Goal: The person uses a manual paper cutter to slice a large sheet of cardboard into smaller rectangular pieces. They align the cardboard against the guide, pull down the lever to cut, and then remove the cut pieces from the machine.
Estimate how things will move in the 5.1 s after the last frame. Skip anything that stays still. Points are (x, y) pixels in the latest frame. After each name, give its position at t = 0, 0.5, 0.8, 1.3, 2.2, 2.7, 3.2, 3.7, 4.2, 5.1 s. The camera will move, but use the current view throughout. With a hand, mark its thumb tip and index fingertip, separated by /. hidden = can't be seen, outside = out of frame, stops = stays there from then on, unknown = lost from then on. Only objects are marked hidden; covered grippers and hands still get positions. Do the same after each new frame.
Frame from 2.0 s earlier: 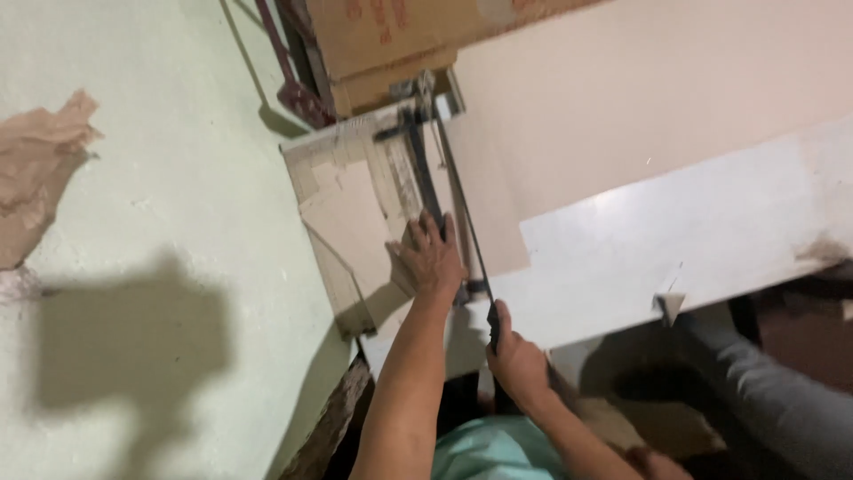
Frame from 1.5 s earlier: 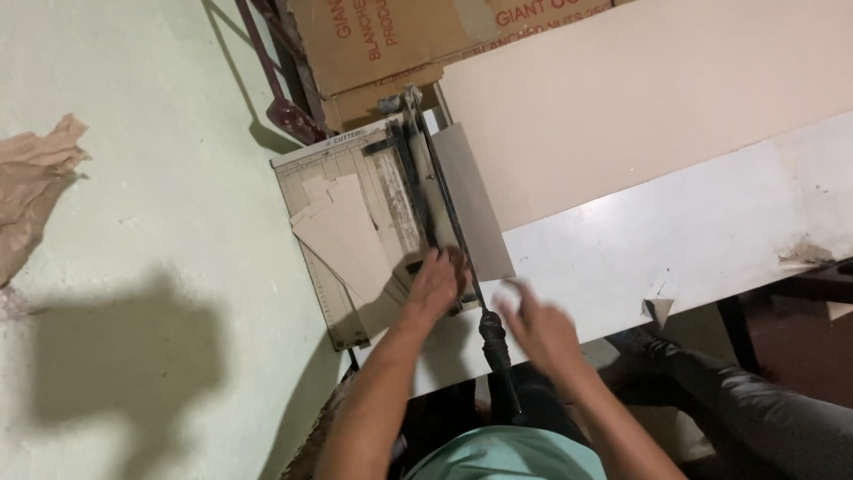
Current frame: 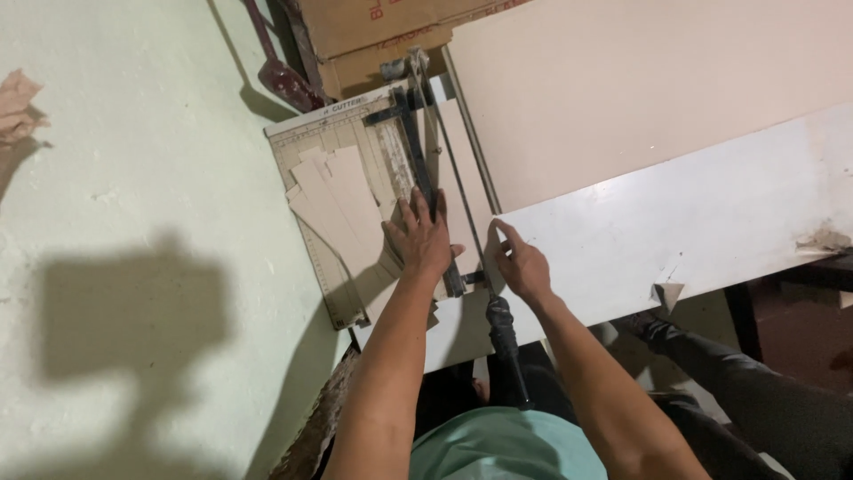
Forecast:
small rectangular cardboard piece: (462, 184) (463, 180) (469, 182) (469, 182) (469, 172) (459, 207) (448, 190) (448, 185) (444, 184) (439, 178)
narrow cardboard strip: hidden hidden hidden (443, 178) (357, 213) (362, 209) stops
left hand: (463, 246)/(436, 199) (461, 253)/(436, 196) (460, 256)/(438, 193) (472, 233)/(462, 209) (397, 287)/(402, 278) (402, 271)/(404, 260) (428, 244)/(424, 230) (455, 248)/(439, 187) (460, 250)/(439, 186) (466, 253)/(469, 242)
right hand: (500, 252)/(496, 221) (498, 254)/(498, 234) (475, 344)/(503, 291) (497, 319)/(501, 282) (486, 242)/(493, 237) (470, 265)/(482, 267) (477, 227)/(464, 215) (481, 231)/(468, 209) (483, 327)/(498, 283) (494, 326)/(500, 284)

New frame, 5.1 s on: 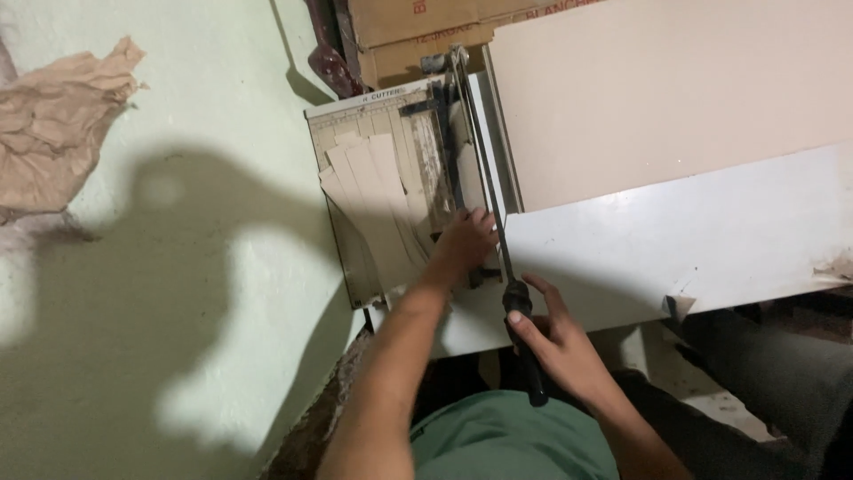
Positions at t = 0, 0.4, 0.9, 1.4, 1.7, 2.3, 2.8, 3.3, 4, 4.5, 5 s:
large beige cardboard sheet: (680, 91) (680, 91) (680, 91) (680, 91) (680, 91) (689, 90) (682, 151) (660, 160) (640, 149) (648, 148) (672, 127)
small rectangular cardboard piece: (467, 173) (443, 196) (392, 190) (410, 192) stops
left hand: (485, 248)/(489, 237) (448, 256)/(446, 263) (417, 239)/(396, 211) (418, 264)/(376, 221) (436, 256)/(376, 216) (420, 260)/(376, 214) stops
right hand: (514, 314)/(521, 277) (520, 306)/(529, 275) (546, 287)/(540, 271) (584, 210)/(588, 212) (587, 183)/(597, 197) (599, 168)/(608, 189) (599, 234)/(604, 245) (558, 258)/(562, 273) (570, 232)/(573, 244) (604, 225)/(607, 231) (630, 208)/(680, 189)

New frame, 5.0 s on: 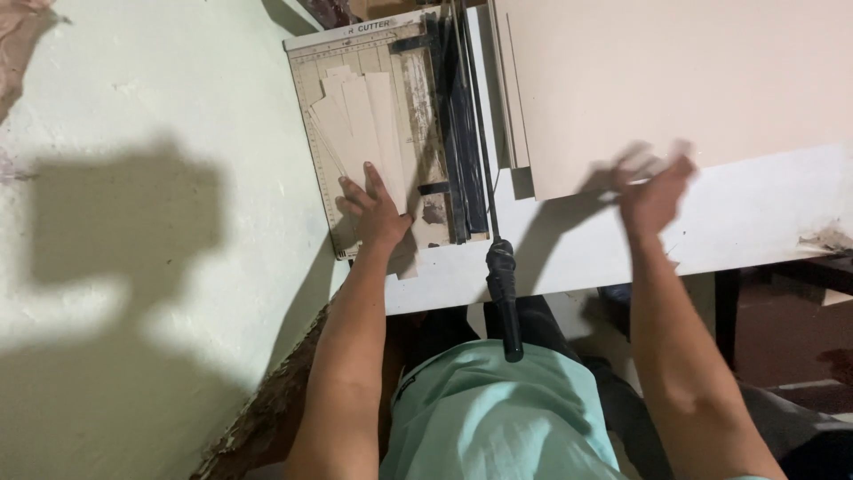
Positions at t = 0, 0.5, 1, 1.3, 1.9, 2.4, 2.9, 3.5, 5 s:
large beige cardboard sheet: (680, 80) (689, 77) (691, 77) (690, 77) (705, 76) (712, 77) (706, 78) (700, 80) (616, 114)
left hand: (408, 217)/(365, 166) (408, 218)/(365, 167) (412, 215)/(368, 166) (475, 228)/(477, 195) (550, 201)/(529, 175) (548, 175)/(552, 177) (549, 176)/(548, 171) (553, 174)/(553, 171) (465, 193)/(456, 125)
right hand: (624, 168)/(679, 149) (537, 208)/(555, 150) (568, 189)/(570, 166) (602, 176)/(603, 179) (589, 174)/(585, 178) (604, 178)/(605, 184) (614, 176)/(615, 183) (627, 150)/(591, 163) (558, 187)/(550, 206)

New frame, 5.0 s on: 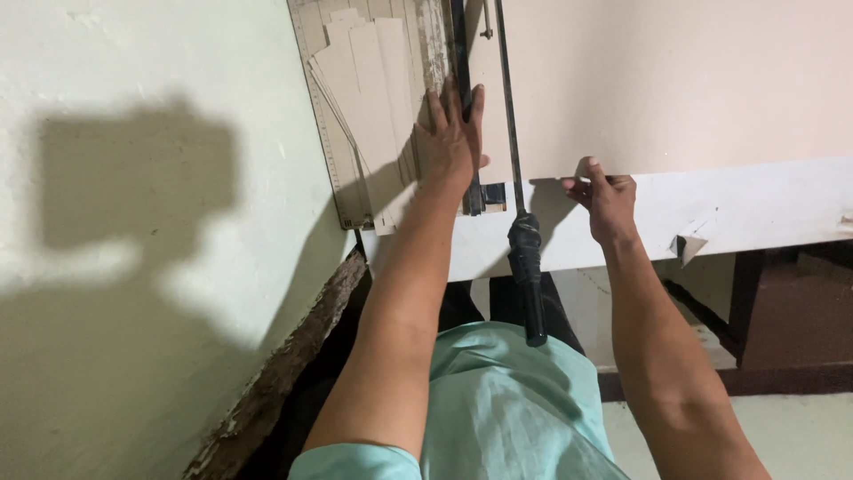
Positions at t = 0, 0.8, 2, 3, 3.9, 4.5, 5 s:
large beige cardboard sheet: (666, 73) (668, 56) (688, 49) (700, 59) (691, 60) (705, 61) (727, 46)
narrow cardboard strip: hidden hidden (491, 75) (414, 96) (399, 95) stops
narrow cardboard strip: hidden hidden hidden hidden hidden (486, 83) (466, 100)
left hand: (484, 162)/(478, 84) (480, 156)/(472, 87) (472, 156)/(470, 87) (467, 199)/(457, 206) (481, 164)/(480, 86) (482, 160)/(480, 88) (475, 215)/(468, 211)
right hand: (590, 158)/(579, 179) (555, 160)/(543, 170) (486, 264)/(546, 208) (617, 157)/(620, 174) (567, 172)/(564, 184) (506, 256)/(524, 215) (624, 145)/(620, 161)

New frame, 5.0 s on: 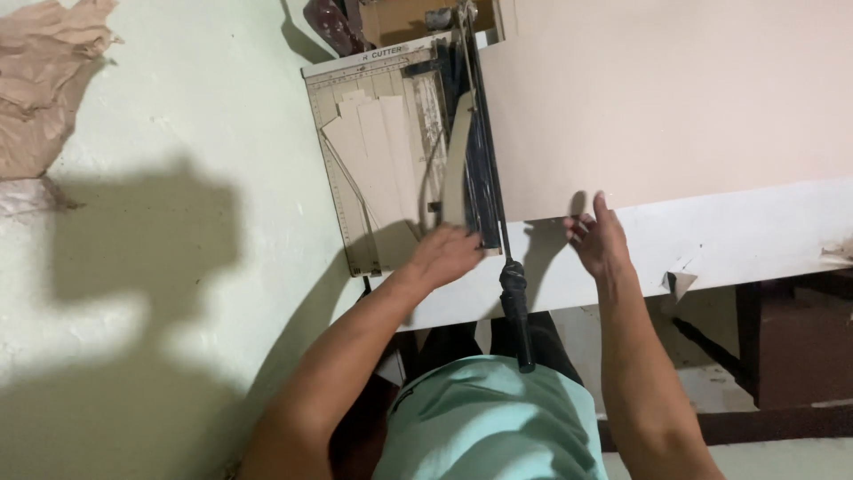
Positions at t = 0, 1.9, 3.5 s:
large beige cardboard sheet: (673, 113) (686, 128) (708, 125)
narrow cardboard strip: hidden (414, 179) (403, 165)
left hand: (472, 262)/(466, 259) (443, 265)/(445, 271) (474, 203)/(483, 206)
right hand: (599, 196)/(601, 210) (591, 212)/(593, 223) (561, 250)/(560, 250)

